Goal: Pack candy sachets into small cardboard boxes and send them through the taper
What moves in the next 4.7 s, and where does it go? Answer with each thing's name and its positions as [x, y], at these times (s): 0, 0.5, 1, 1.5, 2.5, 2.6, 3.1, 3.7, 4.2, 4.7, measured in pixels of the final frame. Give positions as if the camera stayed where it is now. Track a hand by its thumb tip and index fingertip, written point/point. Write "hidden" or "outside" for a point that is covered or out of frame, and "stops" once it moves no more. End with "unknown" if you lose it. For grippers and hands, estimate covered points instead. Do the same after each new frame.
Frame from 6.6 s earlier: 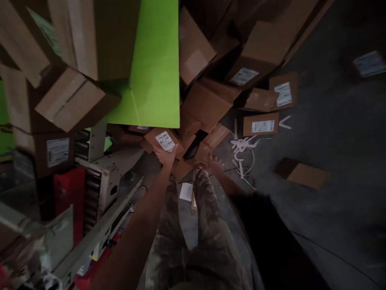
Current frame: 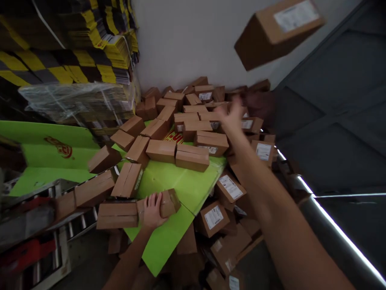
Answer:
small taped cardboard box: [192, 157] [189, 157] [276, 91] hidden hidden hidden hidden hidden hidden hidden
small cardboard box with white label: hidden [234, 136] [234, 136] [234, 136] [230, 135] [227, 135] [277, 78] hidden hidden hidden
right hand: [198, 120]/[213, 104] [190, 168]/[189, 147] [237, 135]/[255, 111] [212, 148]/[211, 130] [226, 143]/[240, 132] [227, 142]/[238, 129] [214, 120]/[225, 101] [197, 138]/[204, 123] [211, 141]/[213, 123] [156, 149]/[161, 137]

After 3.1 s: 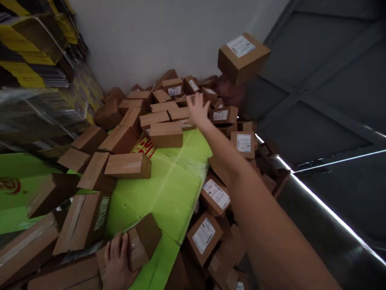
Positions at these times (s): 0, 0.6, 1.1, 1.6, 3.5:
large green cardboard sheet with red logo: [162, 187] [162, 187] [162, 187] [162, 187] [160, 195]
small taped cardboard box: [131, 248] [132, 250] [130, 252] [130, 252] [127, 258]
small plain cardboard box: [166, 134] [166, 137] [170, 141] hidden hidden
left hand: [135, 259]/[126, 235] [136, 261]/[125, 237] [135, 261]/[125, 236] [138, 262]/[126, 236] [137, 268]/[122, 241]
right hand: [183, 121]/[191, 95] [170, 144]/[174, 124] [183, 148]/[181, 125] [115, 171]/[122, 152] [201, 177]/[201, 176]

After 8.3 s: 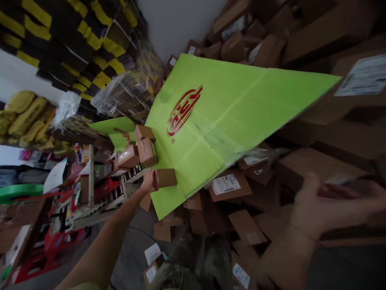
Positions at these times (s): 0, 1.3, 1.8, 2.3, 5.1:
large green cardboard sheet with red logo: [208, 121] [195, 131] [187, 127] [198, 138] [211, 129]
left hand: [159, 186]/[154, 170] [200, 153]/[204, 135] [195, 155]/[194, 137] [209, 155]/[215, 137] [215, 155]/[214, 130]

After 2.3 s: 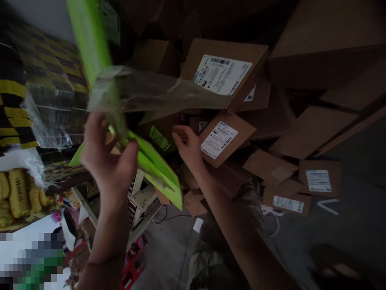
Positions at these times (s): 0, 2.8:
large green cardboard sheet with red logo: [115, 121] [121, 91]
left hand: [141, 138]/[115, 102] [149, 132]/[83, 89]
right hand: [173, 131]/[173, 128] [142, 101]/[159, 91]

